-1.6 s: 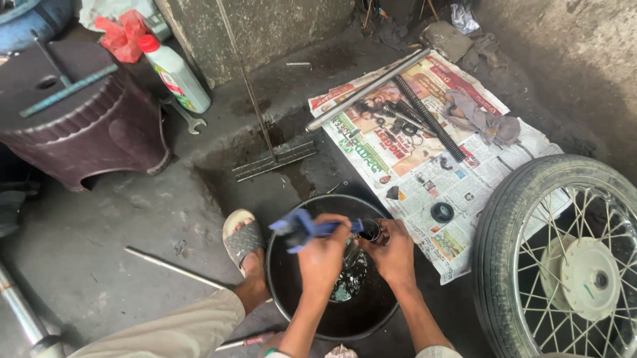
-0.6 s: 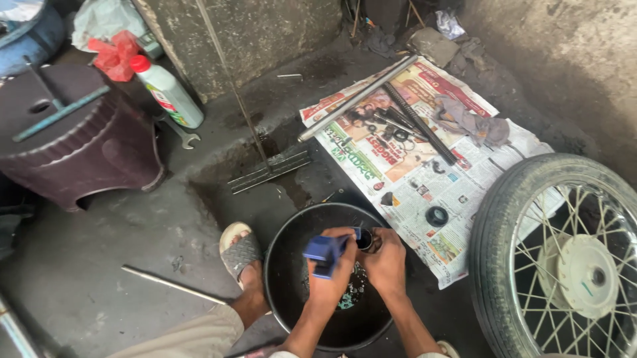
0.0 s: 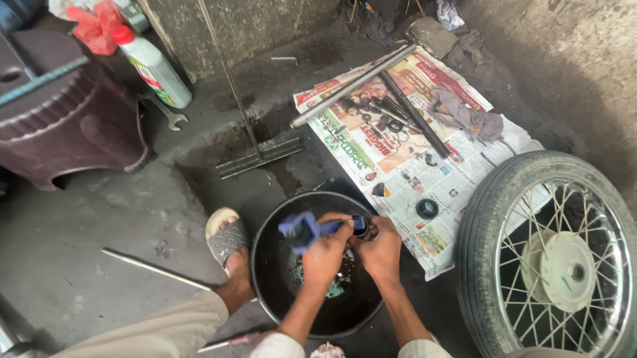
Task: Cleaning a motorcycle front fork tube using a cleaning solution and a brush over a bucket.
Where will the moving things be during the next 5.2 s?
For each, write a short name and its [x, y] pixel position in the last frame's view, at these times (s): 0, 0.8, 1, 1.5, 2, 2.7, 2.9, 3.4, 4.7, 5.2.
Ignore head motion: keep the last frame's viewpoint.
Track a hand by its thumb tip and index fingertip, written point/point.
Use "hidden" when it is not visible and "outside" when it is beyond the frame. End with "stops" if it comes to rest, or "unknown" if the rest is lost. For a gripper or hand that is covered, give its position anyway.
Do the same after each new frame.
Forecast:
blue chain cleaning brush: [317, 229] [355, 196] [335, 212] [345, 225] [363, 208] [334, 194] [355, 204] [334, 204] [357, 223] [302, 273]
motorcycle fork outer tube: [357, 234] [361, 241] [360, 235] [366, 232] [353, 246] [351, 240] [356, 243] [354, 240] hidden [352, 235]
left hand: [349, 226]/[348, 221] [366, 217]/[359, 213] [351, 215]/[350, 212] [357, 229]/[353, 220] [369, 223]/[363, 215] [351, 207]/[347, 204] [364, 216]/[360, 212] [355, 213]/[351, 209] [361, 222]/[353, 219] [322, 263]/[320, 258]

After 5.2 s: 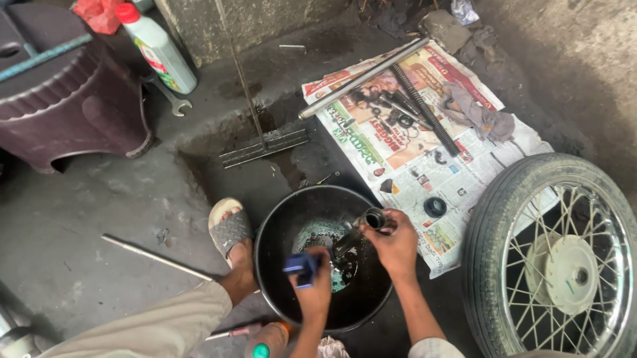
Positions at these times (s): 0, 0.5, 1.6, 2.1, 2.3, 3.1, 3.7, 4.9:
blue chain cleaning brush: [306, 266] [309, 277] [347, 208] [363, 205] [359, 200] [367, 189] [369, 204] [372, 195]
motorcycle fork outer tube: [359, 231] [359, 229] [362, 228] [371, 234] [374, 235] [365, 237] stops
left hand: [327, 257]/[325, 252] [327, 276]/[323, 273] [371, 224]/[373, 219] [372, 210]/[368, 208] [376, 214]/[372, 213] [376, 210]/[371, 208] [372, 214]/[365, 211] [375, 218]/[372, 214]

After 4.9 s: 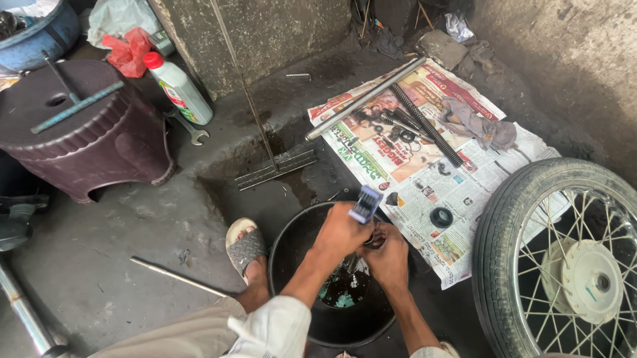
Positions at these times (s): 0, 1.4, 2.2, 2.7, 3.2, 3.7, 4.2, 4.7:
blue chain cleaning brush: [366, 207] [378, 220] [311, 283] [309, 293] [294, 238] [358, 208] [319, 276] [322, 304]
motorcycle fork outer tube: [365, 249] hidden [362, 243] [359, 241] [362, 245] [368, 248] [378, 250] [391, 260]
left hand: [371, 229]/[368, 225] [376, 224]/[370, 219] [332, 270]/[328, 269] [325, 287]/[322, 286] [331, 226]/[328, 227] [369, 222]/[363, 221] [340, 260]/[338, 259] [333, 295]/[330, 294]
right hand: [356, 244]/[373, 229] [365, 238]/[377, 228] [366, 240]/[381, 231] [361, 238]/[380, 227] [360, 246]/[374, 227] [360, 242]/[370, 232] [390, 249]/[402, 228] [425, 265]/[421, 241]

